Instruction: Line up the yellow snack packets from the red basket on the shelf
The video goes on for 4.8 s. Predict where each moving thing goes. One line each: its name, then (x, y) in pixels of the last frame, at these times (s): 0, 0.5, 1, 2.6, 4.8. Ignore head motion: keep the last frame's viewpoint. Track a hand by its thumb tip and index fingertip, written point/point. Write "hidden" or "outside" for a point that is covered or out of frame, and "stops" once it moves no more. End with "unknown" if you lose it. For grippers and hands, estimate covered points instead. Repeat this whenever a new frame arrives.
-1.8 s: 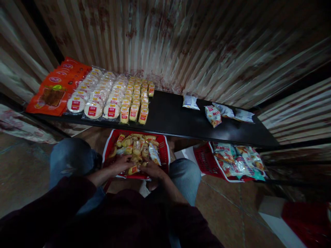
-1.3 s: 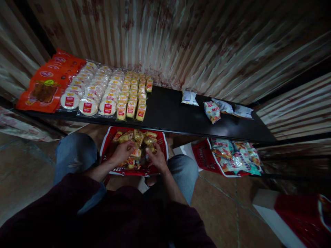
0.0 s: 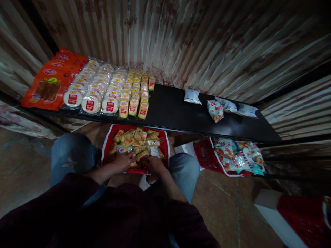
left hand: (129, 164)/(135, 165) (131, 160)/(134, 162) (131, 156)/(131, 158) (117, 148)/(119, 149) (122, 141)/(124, 135)
right hand: (144, 163)/(143, 165) (140, 164)/(136, 164) (131, 163)/(130, 159) (147, 149)/(147, 143) (144, 148)/(141, 147)

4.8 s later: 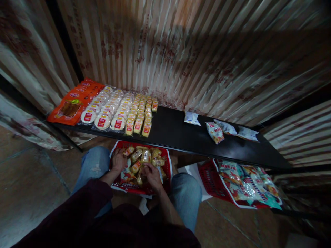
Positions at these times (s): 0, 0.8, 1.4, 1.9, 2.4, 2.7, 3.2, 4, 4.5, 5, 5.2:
yellow snack packet with red label: hidden (140, 163) (140, 161) (141, 162) (139, 164) (141, 163) (142, 163) (146, 161) stops
left hand: (124, 157)/(126, 152) (138, 169)/(141, 158) (137, 164)/(139, 160) (139, 162)/(140, 156) (137, 161)/(141, 161) (137, 160)/(141, 161) (136, 156)/(141, 160) (144, 162)/(143, 160) (145, 160)/(143, 160) (147, 160)/(144, 160) (147, 162)/(144, 162)

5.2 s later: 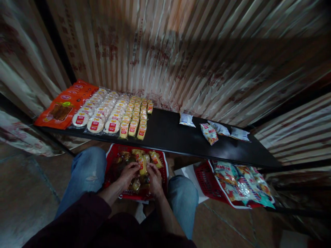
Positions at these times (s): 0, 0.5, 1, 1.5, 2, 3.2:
yellow snack packet with red label: (142, 166) (140, 166) (140, 164) (140, 165) (139, 168) (154, 155)
left hand: (142, 166)/(139, 166) (141, 168)/(140, 166) (139, 169)/(140, 164) (138, 169)/(140, 163) (138, 168)/(139, 164) (149, 167)/(152, 157)
right hand: (147, 166)/(147, 166) (144, 167)/(143, 166) (148, 166)/(146, 164) (149, 166)/(146, 164) (147, 167)/(144, 164) (155, 162)/(156, 156)

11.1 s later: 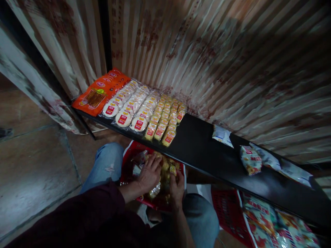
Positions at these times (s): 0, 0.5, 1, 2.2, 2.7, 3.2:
left hand: (159, 174)/(163, 168) (150, 164)/(155, 160) (144, 158)/(144, 157) (162, 169)/(159, 164) (160, 167)/(161, 167) (157, 167)/(159, 168)
right hand: (173, 173)/(176, 171) (169, 174)/(171, 170) (162, 176)/(166, 167) (171, 179)/(177, 169) (169, 178)/(166, 169) (169, 179)/(164, 173)

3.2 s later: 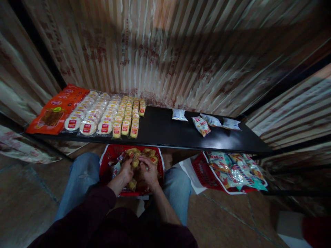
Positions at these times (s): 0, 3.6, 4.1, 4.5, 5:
yellow snack packet with red label: (136, 161) (147, 154) (147, 151) stops
left hand: (134, 159)/(136, 159) (146, 160)/(144, 160) (146, 157)/(144, 156) (149, 156)/(147, 155) (148, 156)/(147, 155)
right hand: (142, 163)/(138, 160) (150, 160)/(149, 157) (150, 158)/(150, 152) (152, 158)/(153, 154) (152, 158)/(153, 154)

